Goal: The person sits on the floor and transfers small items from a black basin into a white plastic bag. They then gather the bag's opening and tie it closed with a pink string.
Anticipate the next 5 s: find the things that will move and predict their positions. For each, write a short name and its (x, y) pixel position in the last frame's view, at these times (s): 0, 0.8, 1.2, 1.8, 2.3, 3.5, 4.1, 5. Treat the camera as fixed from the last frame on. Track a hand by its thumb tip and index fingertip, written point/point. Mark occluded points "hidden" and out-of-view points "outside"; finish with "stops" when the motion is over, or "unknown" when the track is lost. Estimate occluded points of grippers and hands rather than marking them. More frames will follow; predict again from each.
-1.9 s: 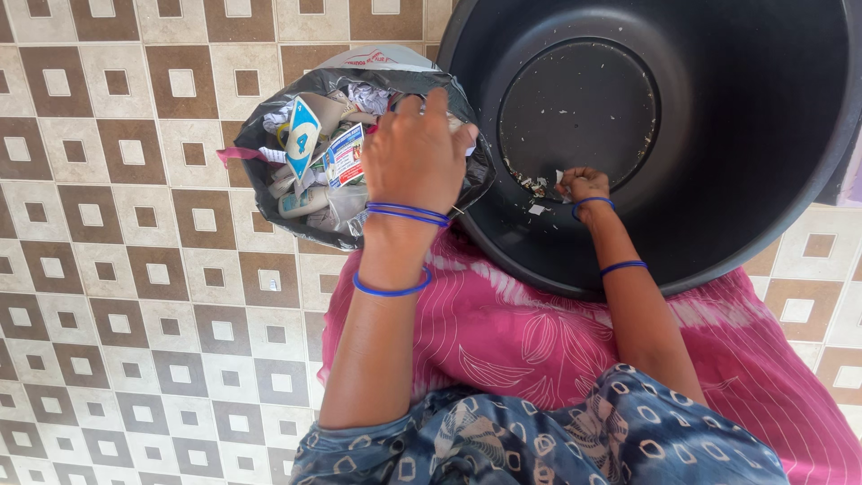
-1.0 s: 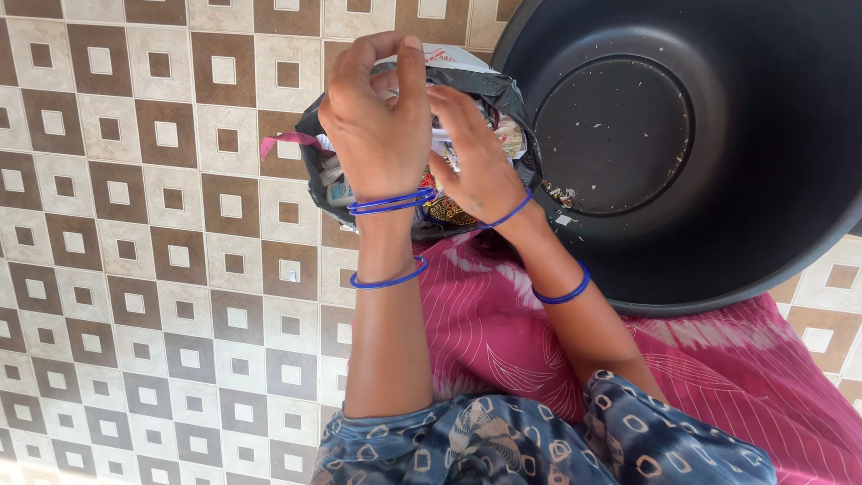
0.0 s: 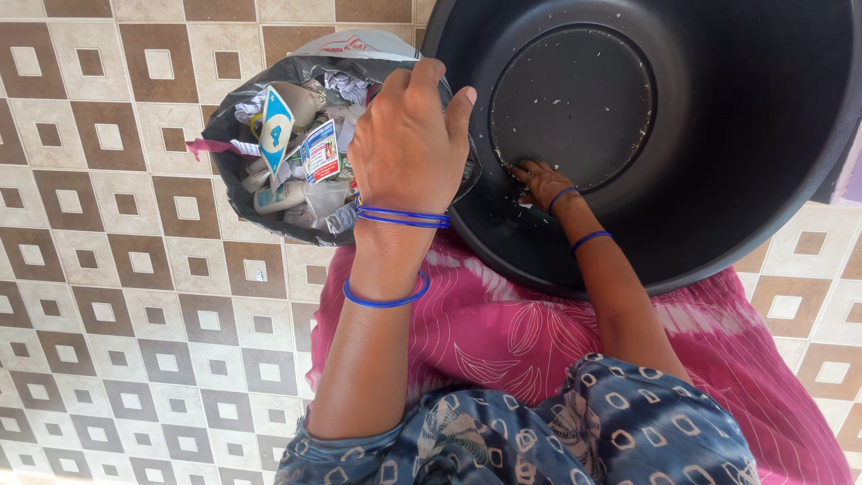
pinch of small paper scraps: (525, 198) (526, 183) (537, 176) (549, 180) (534, 157) (571, 155) (340, 271) hidden
left hand: (468, 94)/(435, 71) (472, 96)/(438, 79) (476, 96)/(441, 82) (484, 97)/(449, 85) (480, 93)/(447, 76) (317, 38)/(316, 47) (238, 132)/(241, 123) (369, 247)/(357, 227)
right hand: (524, 203)/(515, 168) (526, 191)/(524, 177) (542, 178)/(542, 171) (547, 185)/(542, 177) (560, 137)/(529, 142) (563, 154)/(560, 145) (378, 254)/(362, 220) (601, 459)/(607, 422)

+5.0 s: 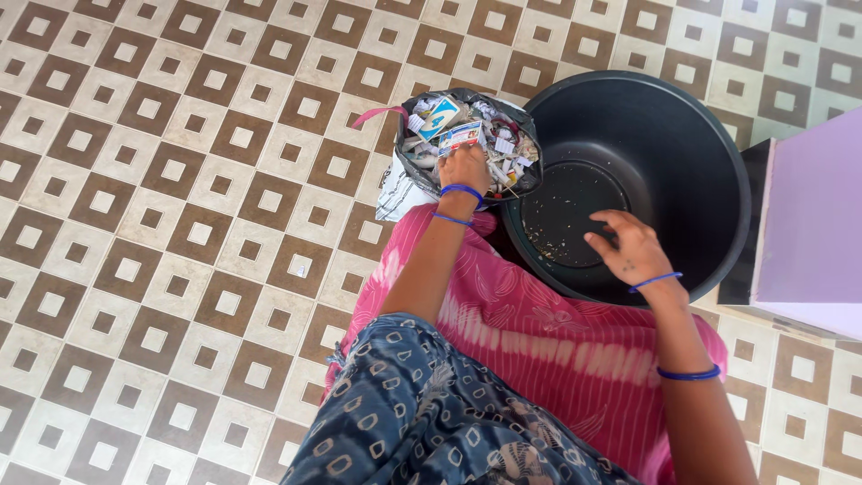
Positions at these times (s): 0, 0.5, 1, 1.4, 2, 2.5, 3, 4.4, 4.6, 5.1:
white plastic bag with dark lining: (462, 151) (462, 151) (464, 147) (453, 157) (447, 154) (446, 155) (441, 157) (450, 161) stops
left hand: (480, 167)/(478, 157) (464, 194)/(463, 184) (485, 179)/(488, 132) (491, 188)/(510, 134) (482, 189)/(502, 140) (474, 187)/(499, 138) (460, 170)/(489, 144) (394, 133)/(403, 118) (378, 138)/(389, 99) (419, 115)/(410, 106)
right hand: (590, 237)/(593, 216) (557, 195)/(563, 185) (547, 192)/(560, 181) (524, 177)/(549, 178) (510, 171)/(517, 183) (510, 176)/(511, 195) (509, 181)/(512, 203) (507, 187)/(509, 203) (507, 188)/(510, 207) (511, 193)/(517, 209)

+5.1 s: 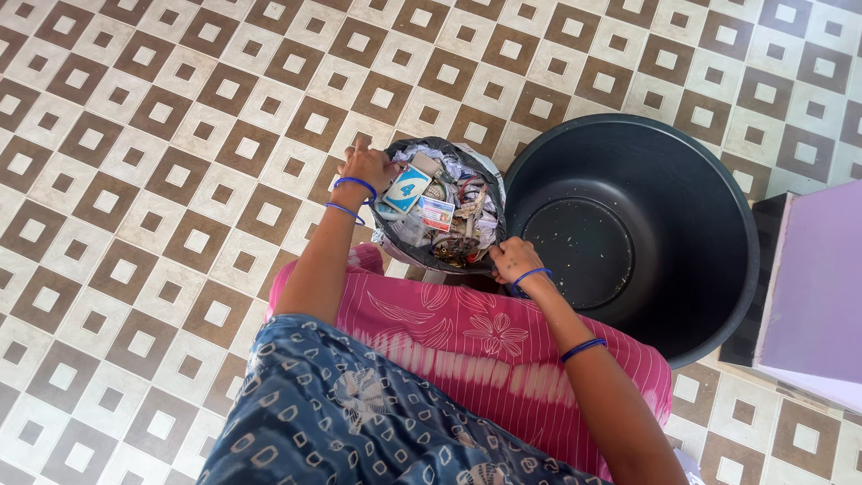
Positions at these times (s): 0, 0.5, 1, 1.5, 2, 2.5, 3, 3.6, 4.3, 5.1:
white plastic bag with dark lining: (438, 207) (431, 210) (428, 234) (416, 234) (403, 222) (406, 222) (421, 216) (414, 209) (407, 215) (414, 211)
pink string: (385, 160) (385, 160) (385, 160) hidden hidden hidden hidden hidden (425, 186) (370, 176)
left hand: (402, 160)/(393, 151) (396, 176)/(389, 168) (406, 186)/(402, 181) (398, 177)/(394, 177) (436, 235)/(447, 212) (445, 239)/(450, 221) (466, 224)/(474, 209) (457, 212)/(465, 206) (418, 192)/(420, 187) (340, 190)/(336, 185)
right hand: (492, 247)/(497, 264) (468, 261)/(476, 280) (452, 286)/(459, 300) (444, 280)/(467, 276) (467, 241)/(471, 256) (477, 248)/(476, 262) (503, 219)/(504, 236) (460, 264)/(461, 220) (470, 257)/(473, 244) (485, 244)/(487, 244)

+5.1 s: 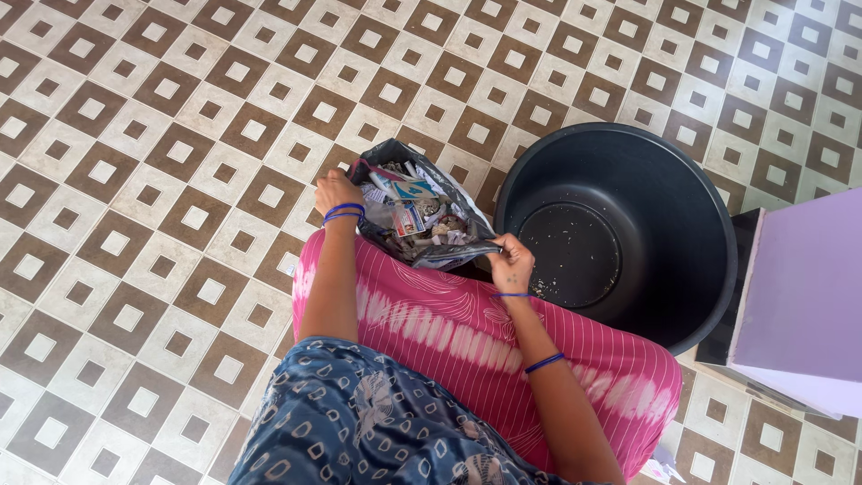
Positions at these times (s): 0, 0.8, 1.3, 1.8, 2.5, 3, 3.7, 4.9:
white plastic bag with dark lining: (420, 210) (432, 215) (439, 217) (431, 212) (428, 218) (433, 209) (429, 215) (440, 225)
pink string: (377, 172) (360, 161) (378, 170) (374, 162) (369, 165) (394, 164) (396, 180) (410, 234)
left hand: (347, 184)/(343, 178) (348, 176)/(348, 168) (363, 178)/(350, 174) (361, 186)/(358, 173) (352, 182)/(355, 171) (402, 184)/(383, 162) (384, 184)/(386, 176) (404, 256)/(410, 229)
right hand: (488, 247)/(490, 247) (521, 247)/(522, 240) (491, 270)/(506, 250) (495, 232)/(504, 240) (461, 268)/(478, 232) (483, 216)/(486, 216) (486, 211)/(482, 209) (467, 217)/(470, 212)

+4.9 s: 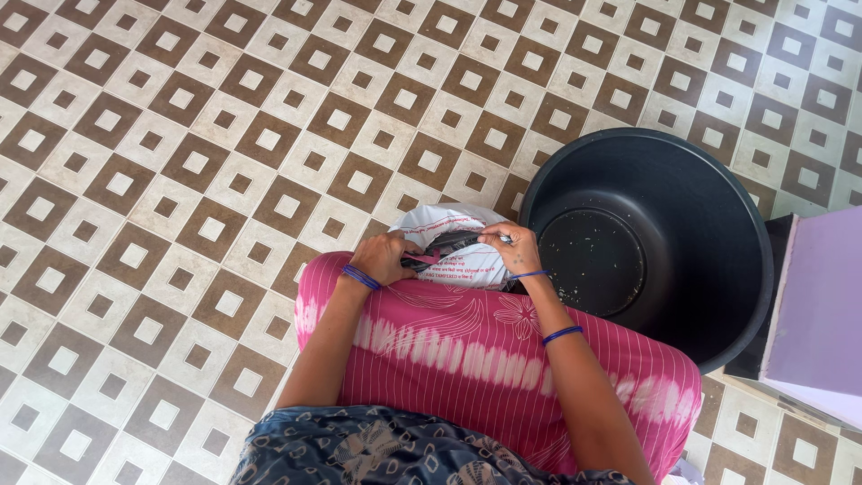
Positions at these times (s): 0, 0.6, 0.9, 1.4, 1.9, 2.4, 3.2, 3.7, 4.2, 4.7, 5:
pink string: (422, 257) (423, 237) (432, 229) (427, 223) (434, 236) (452, 234) (458, 229) (464, 249) (449, 247) (443, 247) (442, 246)
left hand: (415, 281)/(421, 253) (409, 242)/(414, 234) (417, 234)/(421, 222) (401, 232)/(408, 221) (437, 237)/(430, 220) (449, 240)/(444, 242) (463, 239)/(452, 241) (472, 248)/(471, 239) (437, 243)/(432, 241) (420, 242)/(428, 234) (427, 245)/(433, 233)
right hand: (480, 238)/(483, 233) (480, 245)/(484, 234) (474, 272)/(475, 243) (447, 253)/(454, 248) (464, 243)/(466, 240) (469, 247)/(468, 240) (444, 253)/(450, 229) (455, 257)/(445, 247) (453, 253)/(449, 235) (444, 258)/(443, 230) (431, 259)/(437, 231)

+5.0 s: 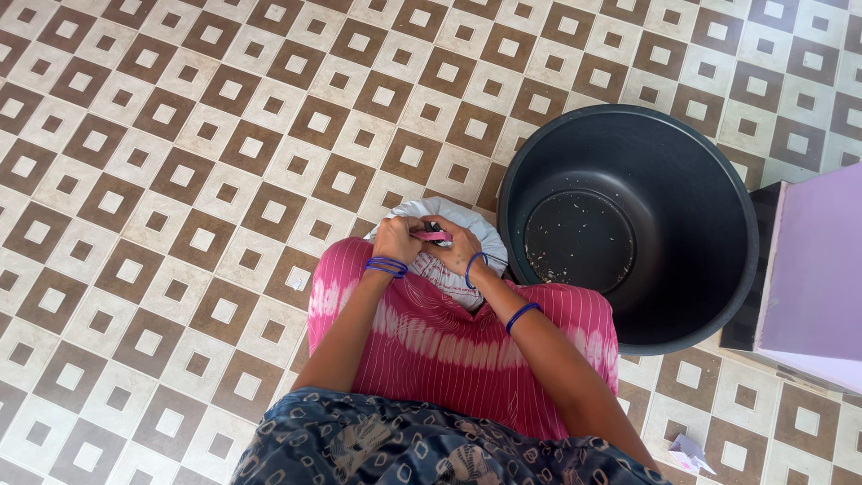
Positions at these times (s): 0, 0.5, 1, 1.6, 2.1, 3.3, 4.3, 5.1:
pink string: (431, 236) (438, 237) (425, 222) (426, 233) (437, 249) (391, 213) (420, 195) (422, 224)
left hand: (417, 236)/(421, 223) (431, 245)/(415, 237) (421, 206)/(415, 207) (423, 228)/(414, 228) (445, 274)/(443, 268) (342, 152)/(351, 154) (415, 209)/(421, 182) (408, 234)/(410, 228)
right hand: (421, 249)/(425, 221) (434, 242)/(426, 230) (424, 227)/(431, 247) (428, 218)/(433, 239) (424, 213)/(437, 240) (423, 211)/(432, 247) (423, 229)/(425, 218) (425, 221)/(433, 223)

